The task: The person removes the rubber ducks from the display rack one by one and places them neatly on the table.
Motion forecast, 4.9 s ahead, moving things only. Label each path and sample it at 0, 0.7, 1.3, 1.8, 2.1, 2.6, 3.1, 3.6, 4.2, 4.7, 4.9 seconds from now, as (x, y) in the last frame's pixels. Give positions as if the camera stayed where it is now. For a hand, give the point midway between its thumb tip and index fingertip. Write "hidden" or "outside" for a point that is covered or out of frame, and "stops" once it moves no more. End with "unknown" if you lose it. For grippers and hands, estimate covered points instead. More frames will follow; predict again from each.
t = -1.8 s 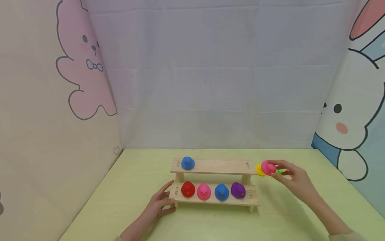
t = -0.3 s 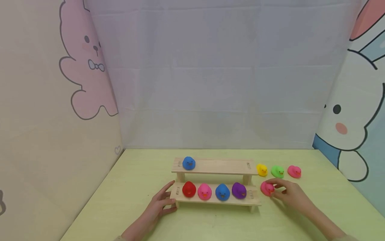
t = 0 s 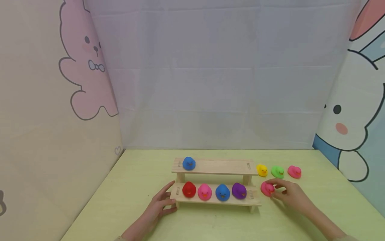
right hand: (266, 189) (266, 188) (266, 188) (268, 181) (271, 173) (269, 166) (249, 163) (222, 159) (194, 160) (187, 162) (187, 162)

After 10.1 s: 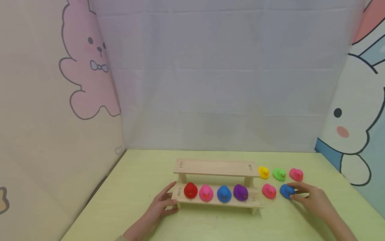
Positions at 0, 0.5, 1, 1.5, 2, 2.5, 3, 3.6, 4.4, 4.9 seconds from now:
right hand: (288, 191) (288, 192) (288, 191) (288, 191) (288, 190) (282, 181) (266, 176) (248, 185) (241, 193) (243, 193)

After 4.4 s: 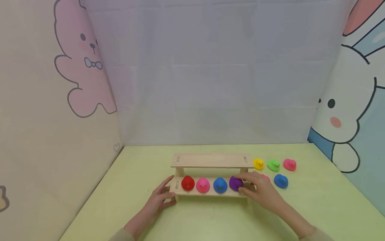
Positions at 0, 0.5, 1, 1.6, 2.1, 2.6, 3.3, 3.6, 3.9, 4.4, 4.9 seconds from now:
purple rubber duck: (236, 183) (237, 184) (252, 178) (287, 168) (298, 174) (299, 178) stops
right hand: (236, 184) (238, 184) (254, 180) (289, 169) (299, 173) (301, 175) stops

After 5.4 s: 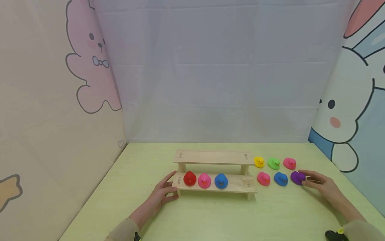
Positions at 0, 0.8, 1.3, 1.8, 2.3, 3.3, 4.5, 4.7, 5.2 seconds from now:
blue rubber duck: (221, 181) (221, 181) (221, 181) (221, 181) (221, 181) (221, 182) (221, 181) (221, 181) (234, 184)
right hand: (299, 175) (297, 164) (271, 155) (238, 161) (219, 179) (220, 181) (220, 180) (222, 180) (234, 183)

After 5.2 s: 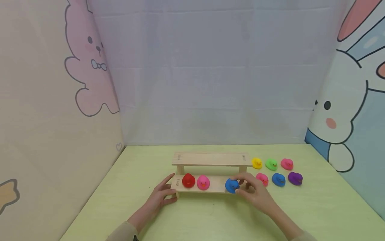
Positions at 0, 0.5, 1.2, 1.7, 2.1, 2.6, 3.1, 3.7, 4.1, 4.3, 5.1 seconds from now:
blue rubber duck: (232, 185) (253, 189) (268, 195) (270, 201) stops
right hand: (232, 184) (254, 187) (269, 195) (270, 202) (270, 202) (270, 202) (271, 201) (271, 200) (268, 192) (262, 186) (225, 175)

